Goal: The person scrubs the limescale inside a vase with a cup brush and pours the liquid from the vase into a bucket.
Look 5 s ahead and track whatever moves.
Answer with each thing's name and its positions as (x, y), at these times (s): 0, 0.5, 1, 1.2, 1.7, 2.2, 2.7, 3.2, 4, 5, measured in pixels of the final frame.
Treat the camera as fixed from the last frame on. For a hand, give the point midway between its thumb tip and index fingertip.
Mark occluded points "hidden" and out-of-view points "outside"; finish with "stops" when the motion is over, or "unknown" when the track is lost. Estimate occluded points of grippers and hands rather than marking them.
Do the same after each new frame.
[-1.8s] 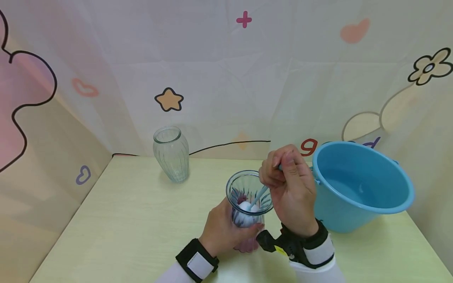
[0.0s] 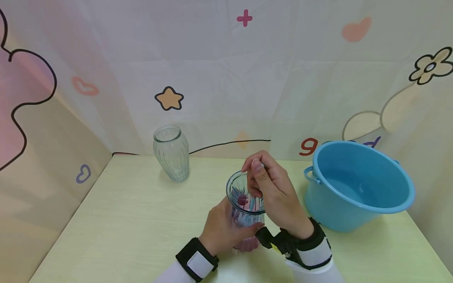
blue-handled cup brush with white sponge head: (253, 201) (255, 196) (259, 190) (263, 187) (260, 195) (255, 199) (253, 202) (254, 199) (257, 194) (260, 195)
right hand: (250, 167) (256, 163) (268, 155) (274, 153) (270, 160) (258, 167) (253, 170) (252, 167) (259, 160) (267, 164)

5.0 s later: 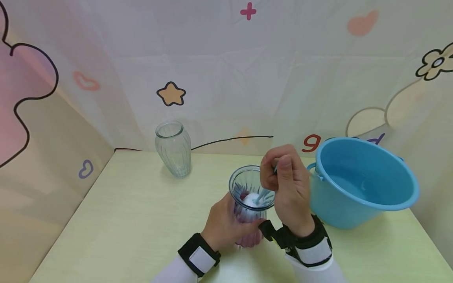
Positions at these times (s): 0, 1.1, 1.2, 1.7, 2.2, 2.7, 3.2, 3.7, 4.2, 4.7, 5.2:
blue-handled cup brush with white sponge head: (263, 193) (252, 201) (252, 201) (256, 198) (261, 195) (261, 194) (261, 192) (258, 193) (253, 197) (252, 200) (255, 197)
right hand: (271, 161) (249, 173) (248, 173) (254, 168) (264, 165) (269, 164) (276, 165) (264, 168) (253, 171) (249, 174) (255, 171)

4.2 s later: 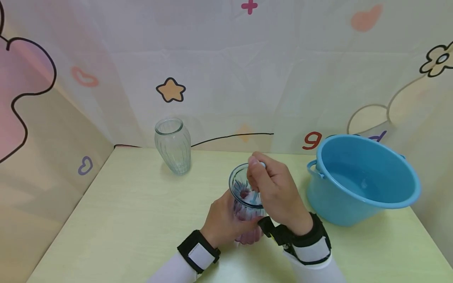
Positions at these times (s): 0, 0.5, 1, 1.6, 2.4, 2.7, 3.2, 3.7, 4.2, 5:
blue-handled cup brush with white sponge head: (253, 196) (253, 198) (256, 196) (260, 191) (262, 191) (257, 193) (251, 198) (247, 199) (254, 199) (258, 194)
right hand: (253, 170) (249, 172) (256, 169) (270, 165) (283, 173) (270, 173) (251, 177) (246, 179) (250, 177) (266, 172)

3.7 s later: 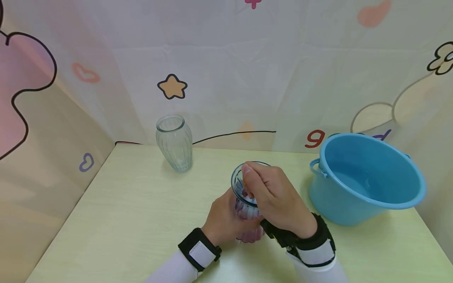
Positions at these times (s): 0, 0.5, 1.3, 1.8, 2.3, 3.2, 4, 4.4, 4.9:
blue-handled cup brush with white sponge head: (249, 199) (257, 198) (261, 193) (270, 189) (264, 191) (251, 198) (254, 197) (256, 193) (262, 190)
right hand: (249, 178) (253, 176) (270, 172) (300, 167) (283, 171) (252, 181) (253, 178) (261, 172) (278, 165)

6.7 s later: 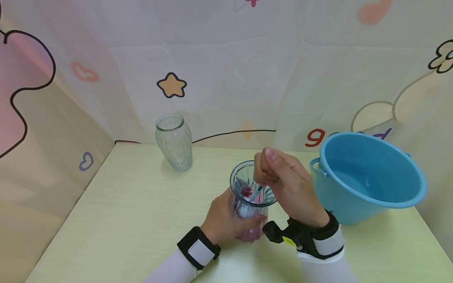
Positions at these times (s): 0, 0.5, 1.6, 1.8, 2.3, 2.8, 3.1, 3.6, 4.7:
blue-handled cup brush with white sponge head: (258, 189) (258, 189) (267, 182) (268, 179) (267, 183) (263, 188) (262, 191) (258, 196) (262, 187)
right hand: (271, 164) (270, 164) (275, 153) (277, 146) (274, 142) (265, 152) (263, 160) (252, 170) (270, 156)

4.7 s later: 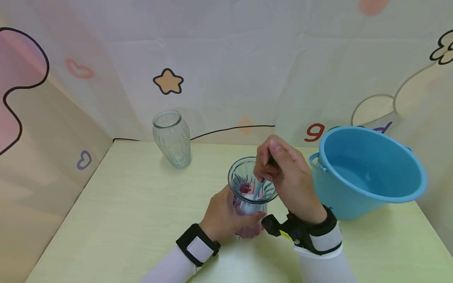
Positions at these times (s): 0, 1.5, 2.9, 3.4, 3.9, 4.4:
blue-handled cup brush with white sponge head: (260, 185) (252, 192) (244, 196) (251, 193) (255, 186) (256, 188)
right hand: (267, 153) (258, 162) (242, 169) (250, 163) (262, 159) (258, 164)

